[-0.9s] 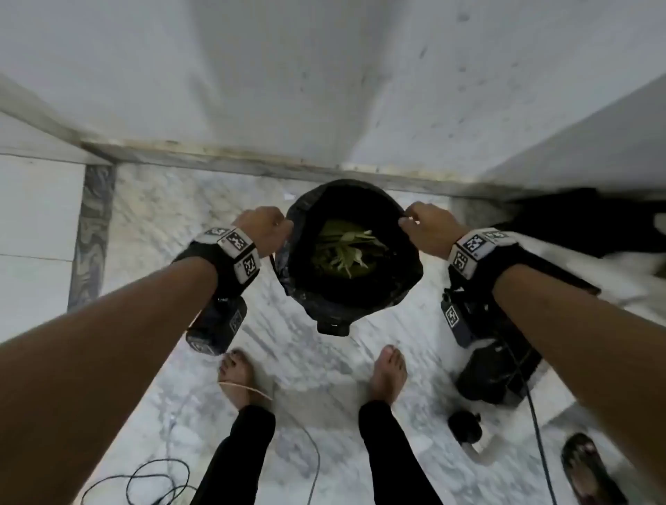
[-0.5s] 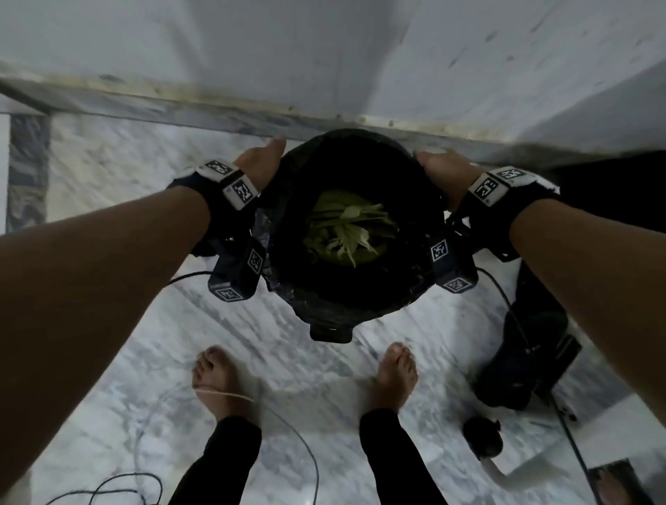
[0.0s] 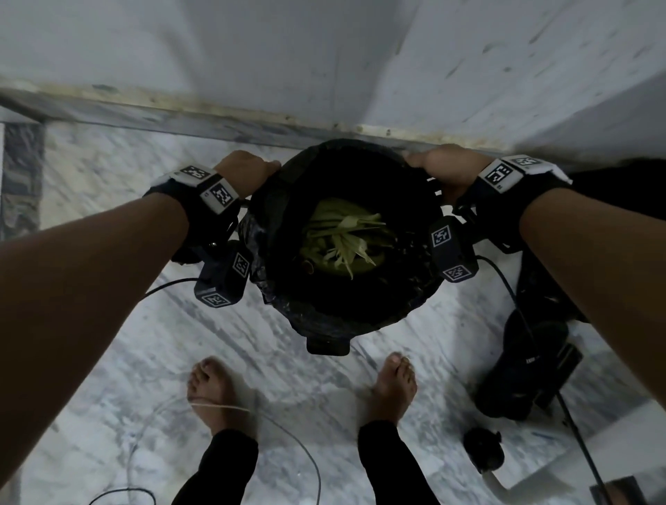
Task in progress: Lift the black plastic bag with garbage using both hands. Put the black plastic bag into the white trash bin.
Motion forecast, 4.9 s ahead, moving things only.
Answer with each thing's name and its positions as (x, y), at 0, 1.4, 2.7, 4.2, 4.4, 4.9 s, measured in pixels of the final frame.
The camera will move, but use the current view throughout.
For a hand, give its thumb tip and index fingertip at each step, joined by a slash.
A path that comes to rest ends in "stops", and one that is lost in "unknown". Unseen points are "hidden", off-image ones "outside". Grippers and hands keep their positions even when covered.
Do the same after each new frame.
black plastic garbage bag: (343, 242) (346, 253) (353, 226) (333, 276) (333, 278) (341, 277)
left hand: (279, 163)/(268, 179) (242, 183)/(227, 175) (252, 242)/(205, 239) (314, 237)/(301, 233) (313, 241)/(298, 232) (333, 247)/(304, 228)
right hand: (393, 157)/(402, 177) (438, 204)/(448, 201) (479, 244)/(483, 254) (328, 263)/(346, 231) (340, 257)/(344, 228) (333, 226)/(347, 189)

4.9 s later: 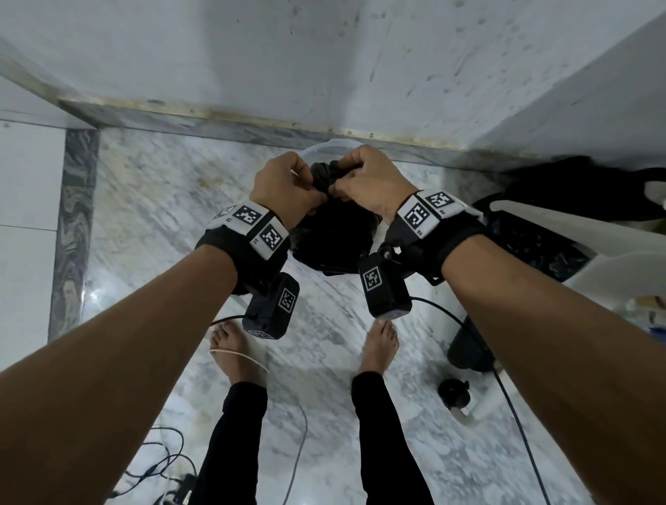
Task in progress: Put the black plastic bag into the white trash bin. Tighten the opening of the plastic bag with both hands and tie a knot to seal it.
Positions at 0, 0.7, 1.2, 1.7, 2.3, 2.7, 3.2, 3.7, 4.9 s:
black plastic garbage bag: (333, 224) (340, 211) (338, 223) (339, 225) (340, 222) (337, 229) stops
left hand: (327, 199)/(311, 186) (259, 190)/(275, 194) (255, 190)/(270, 188) (263, 181)/(270, 183) (306, 193)/(316, 173) (348, 182)/(344, 175) (335, 187)/(335, 174) (294, 200)/(291, 205) (283, 226)/(284, 224)
right hand: (328, 189)/(336, 168) (416, 210)/(405, 208) (390, 195)/(397, 218) (409, 169)/(410, 180) (381, 186)/(384, 172) (340, 203)/(341, 188) (341, 189)/(340, 186) (400, 205)/(402, 209) (399, 224)/(413, 227)

